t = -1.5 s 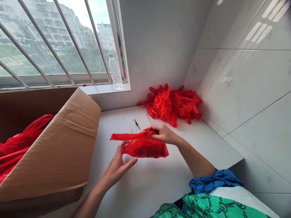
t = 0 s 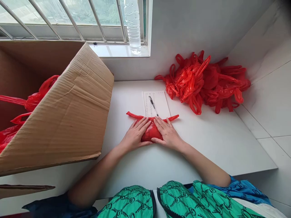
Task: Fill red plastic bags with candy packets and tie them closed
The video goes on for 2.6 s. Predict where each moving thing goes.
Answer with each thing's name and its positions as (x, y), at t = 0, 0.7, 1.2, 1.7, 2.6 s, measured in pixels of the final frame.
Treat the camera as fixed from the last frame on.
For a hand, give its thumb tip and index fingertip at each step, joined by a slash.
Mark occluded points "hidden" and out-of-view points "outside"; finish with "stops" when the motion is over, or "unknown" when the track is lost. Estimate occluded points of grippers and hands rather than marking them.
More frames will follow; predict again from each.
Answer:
red plastic bag: (151, 131) (150, 131) (149, 137) (159, 137) (155, 134)
left hand: (152, 143)/(152, 122) (150, 138)/(149, 124) (143, 130)/(140, 135) (157, 150)/(162, 144) (149, 132)/(154, 123)
right hand: (152, 139)/(153, 119) (151, 139)/(152, 121) (163, 129)/(164, 139) (168, 128)/(161, 122) (154, 147)/(153, 123)

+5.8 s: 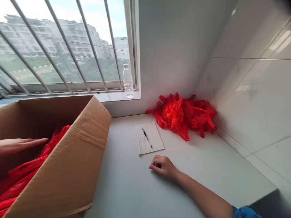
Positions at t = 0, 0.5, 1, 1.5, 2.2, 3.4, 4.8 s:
red plastic bag: hidden (177, 116) (180, 133) (152, 160) (150, 166) (150, 165) (151, 179)
right hand: (150, 166)/(151, 170) (176, 121)/(179, 121) (185, 131)/(184, 129) (164, 148)/(165, 148) (161, 155)/(163, 162) (151, 179)/(150, 153) (155, 172)/(160, 172)

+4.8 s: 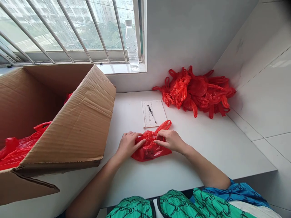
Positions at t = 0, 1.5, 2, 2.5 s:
red plastic bag: (151, 146) (154, 140) (154, 139) (155, 145)
left hand: (145, 140)/(143, 138) (154, 144)/(156, 131) (152, 144)/(153, 131) (155, 136)/(151, 134)
right hand: (154, 141)/(160, 142) (153, 149)/(151, 129) (153, 151)/(151, 129) (163, 134)/(163, 135)

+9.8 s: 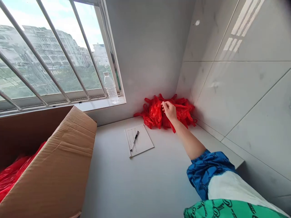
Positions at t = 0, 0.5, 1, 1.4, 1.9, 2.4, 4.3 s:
red plastic bag: hidden (169, 112) (161, 122) (141, 167) (140, 170) (141, 168) (148, 168)
right hand: (162, 105)/(161, 108) (168, 103)/(169, 104) (162, 118)/(156, 114) (144, 159)/(136, 154) (150, 160)/(148, 160) (145, 161)/(145, 159) unknown

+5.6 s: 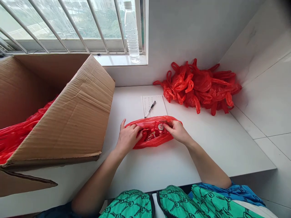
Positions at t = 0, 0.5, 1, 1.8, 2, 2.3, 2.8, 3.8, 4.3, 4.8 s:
dark red candy packet: hidden hidden hidden (151, 138) (150, 137) (152, 132) (149, 131) (150, 135) hidden hidden
left hand: (141, 130)/(141, 131) (139, 126)/(143, 126) (139, 127)/(141, 126) (149, 138)/(141, 144) (149, 142)/(143, 143) (149, 136)/(148, 132) (149, 134)/(147, 136) (146, 136)/(146, 133) (149, 138)/(148, 129) (140, 140)/(136, 138)
right hand: (165, 124)/(160, 126) (164, 125)/(162, 125) (163, 125)/(161, 123) (154, 136)/(158, 137) (155, 137)/(157, 139) (156, 130)/(157, 134) (156, 130)/(157, 134) (156, 134)/(152, 128) (156, 131)/(153, 126) (168, 129)/(169, 128)

